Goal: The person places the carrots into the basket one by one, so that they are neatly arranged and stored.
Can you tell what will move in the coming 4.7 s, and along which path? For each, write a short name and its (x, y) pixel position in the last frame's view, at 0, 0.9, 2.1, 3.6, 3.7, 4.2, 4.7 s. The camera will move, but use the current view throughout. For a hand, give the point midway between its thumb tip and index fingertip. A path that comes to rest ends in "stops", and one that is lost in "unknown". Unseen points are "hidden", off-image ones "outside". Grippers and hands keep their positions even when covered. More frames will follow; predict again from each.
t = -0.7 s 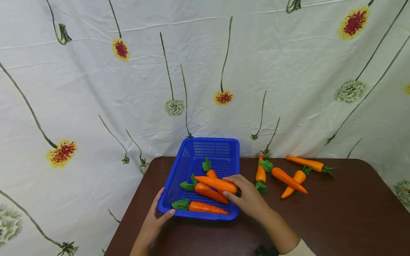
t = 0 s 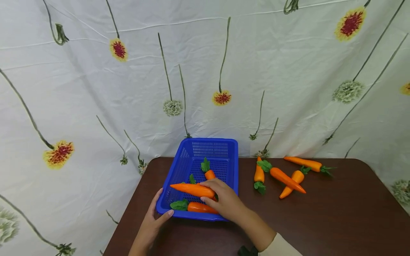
orange toy carrot with green leaves: (195, 190) (194, 189) (200, 198) stops
right hand: (192, 191) (190, 189) (200, 181) (256, 165) (259, 165) (272, 167) (277, 174)

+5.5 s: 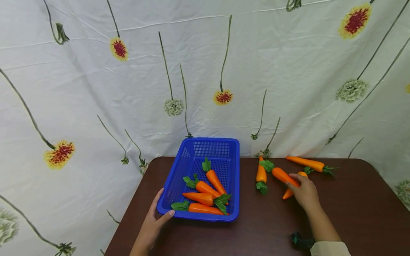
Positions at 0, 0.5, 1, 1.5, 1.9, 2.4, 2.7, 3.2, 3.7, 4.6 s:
deep orange toy carrot with broad green leaves: (285, 177) (285, 177) (283, 174) (276, 170) (268, 168) (257, 170) (247, 174) (231, 181) (214, 192) (202, 197)
right hand: (279, 179) (280, 178) (277, 175) (271, 170) (263, 170) (253, 172) (244, 175) (228, 182) (211, 194) (200, 197)

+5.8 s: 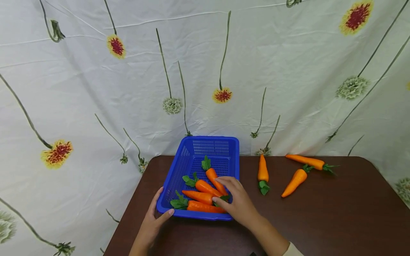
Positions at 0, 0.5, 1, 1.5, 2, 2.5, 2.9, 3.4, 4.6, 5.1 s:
light orange toy carrot with green leaves: (263, 171) (263, 171) (263, 171) (263, 171) (263, 171) (263, 170) (263, 170) (263, 169) (264, 166) (264, 162)
right hand: (205, 189) (216, 181) (230, 173) (241, 169) (250, 170) (254, 171) (254, 172) (255, 172) (259, 170) (261, 165)

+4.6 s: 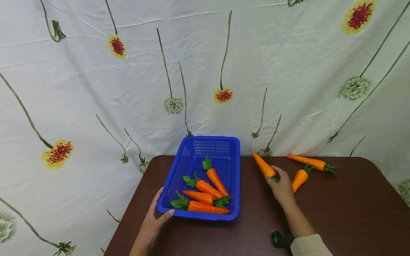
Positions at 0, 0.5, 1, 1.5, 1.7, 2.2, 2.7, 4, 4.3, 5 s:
light orange toy carrot with green leaves: (265, 166) (265, 163) (260, 158) (245, 164) (239, 168) (223, 177) (211, 186) stops
right hand: (260, 170) (261, 166) (256, 163) (242, 169) (236, 173) (222, 182) (210, 191) (205, 193) (209, 190) (228, 178)

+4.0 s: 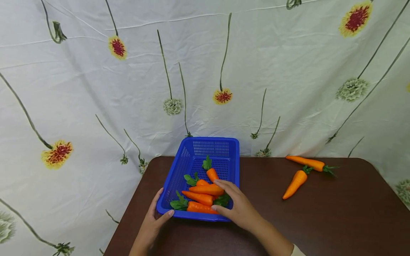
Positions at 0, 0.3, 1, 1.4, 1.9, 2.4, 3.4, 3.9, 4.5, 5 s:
right hand: (205, 194) (208, 191) (228, 178) (243, 173) (263, 174) (280, 178) (288, 179) (289, 183) (288, 186) (286, 184)

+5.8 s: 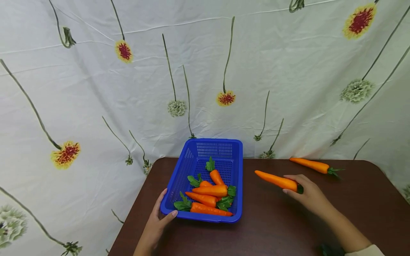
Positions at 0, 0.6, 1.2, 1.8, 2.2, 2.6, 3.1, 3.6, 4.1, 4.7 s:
light orange toy carrot with dark green leaves: (280, 181) (264, 185) (247, 189) (225, 192) (216, 194) (205, 194) (200, 196) (202, 198) stops
right hand: (275, 183) (260, 185) (242, 189) (225, 194) (212, 195) (202, 194) (197, 196) (197, 194) (199, 191) (211, 184)

